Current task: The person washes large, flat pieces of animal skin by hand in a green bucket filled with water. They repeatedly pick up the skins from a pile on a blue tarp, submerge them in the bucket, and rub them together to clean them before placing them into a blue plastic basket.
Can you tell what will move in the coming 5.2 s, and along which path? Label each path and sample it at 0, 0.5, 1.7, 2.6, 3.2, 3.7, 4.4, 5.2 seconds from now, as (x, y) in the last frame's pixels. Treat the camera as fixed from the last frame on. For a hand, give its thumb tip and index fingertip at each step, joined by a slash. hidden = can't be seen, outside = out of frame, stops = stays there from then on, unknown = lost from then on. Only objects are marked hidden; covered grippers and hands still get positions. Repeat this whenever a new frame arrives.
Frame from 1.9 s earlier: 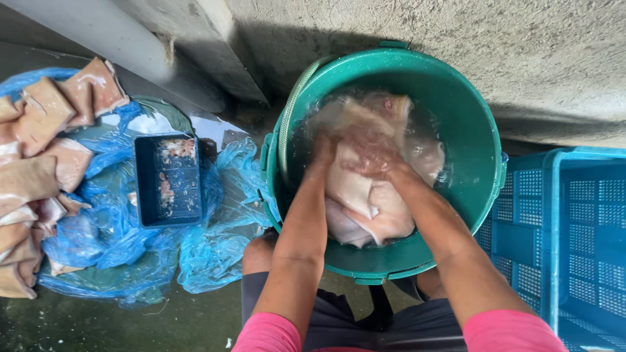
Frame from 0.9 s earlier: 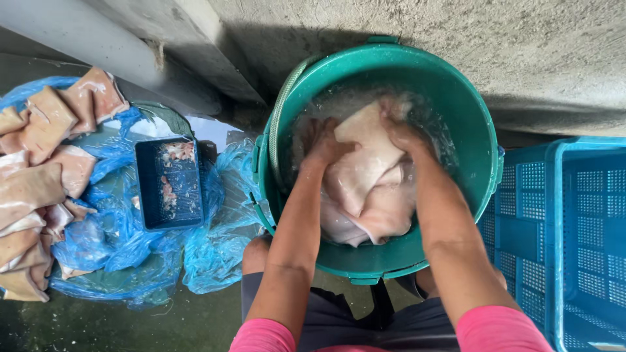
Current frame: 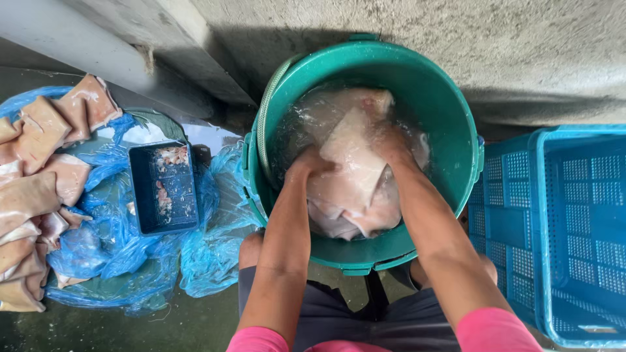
pale folded pig skin: (352, 161) (361, 143) (351, 130) (464, 164) outside outside (519, 304) (489, 300)
left hand: (336, 165)/(316, 139) (332, 149)/(324, 136) (327, 131)/(316, 119) (401, 150)/(401, 135) (541, 236)/(541, 225) outside (533, 271)/(542, 273) (494, 276)/(507, 242)
right hand: (364, 130)/(377, 119) (351, 130)/(363, 103) (388, 123)/(398, 108) (547, 198)/(559, 186) outside outside (518, 336)/(521, 337) (506, 317)/(515, 325)

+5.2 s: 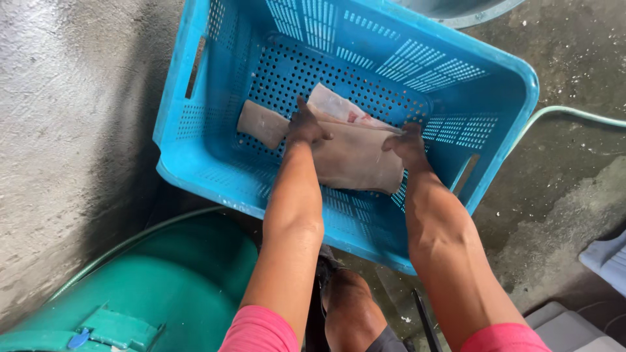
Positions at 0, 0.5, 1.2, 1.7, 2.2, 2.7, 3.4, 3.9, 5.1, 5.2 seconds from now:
pale folded pig skin: (356, 156) (356, 143) (367, 133) (369, 155) outside stops
pig skin with red stamped numbers: outside outside outside outside outside outside (72, 350) outside outside outside
whitish pink pig skin: (340, 108) (373, 103) (399, 89) (410, 117) (380, 167) (380, 167) hidden hidden hidden hidden
left hand: (328, 140)/(295, 98) (362, 89)/(363, 87) (353, 124)/(339, 101) (362, 134)/(366, 118) (356, 137)/(349, 89) outside outside outside outside outside
right hand: (382, 146)/(401, 128) (380, 163)/(380, 162) (404, 129)/(393, 134) (397, 141)/(386, 136) (376, 96)/(380, 80) outside outside/(63, 350) outside outside outside

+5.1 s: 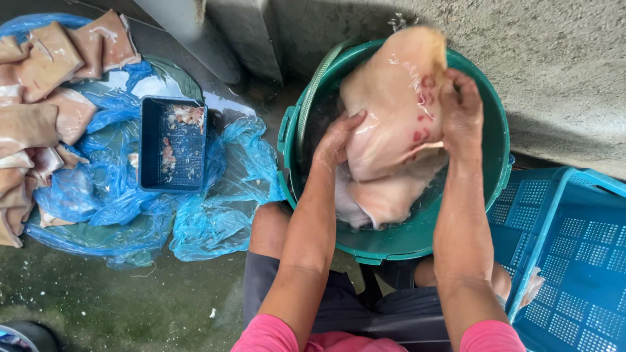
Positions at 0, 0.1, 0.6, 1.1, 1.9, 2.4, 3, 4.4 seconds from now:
pig skin with red stamped numbers: (394, 106) (390, 115) (375, 131) (387, 134) (385, 123) (394, 117) (381, 130) (388, 140)
left hand: (363, 112)/(359, 111) (367, 120)/(365, 111) (350, 135)/(335, 125) (367, 147)/(366, 151) (358, 125)/(353, 128) (394, 144)/(385, 117) (362, 119)/(347, 110) (375, 123)/(341, 108)
right hand: (442, 85)/(446, 73) (432, 94)/(436, 84) (373, 145)/(373, 121) (374, 134)/(370, 114) (352, 162)/(358, 128) (416, 126)/(434, 124) (395, 121)/(399, 116) (411, 132)/(429, 126)

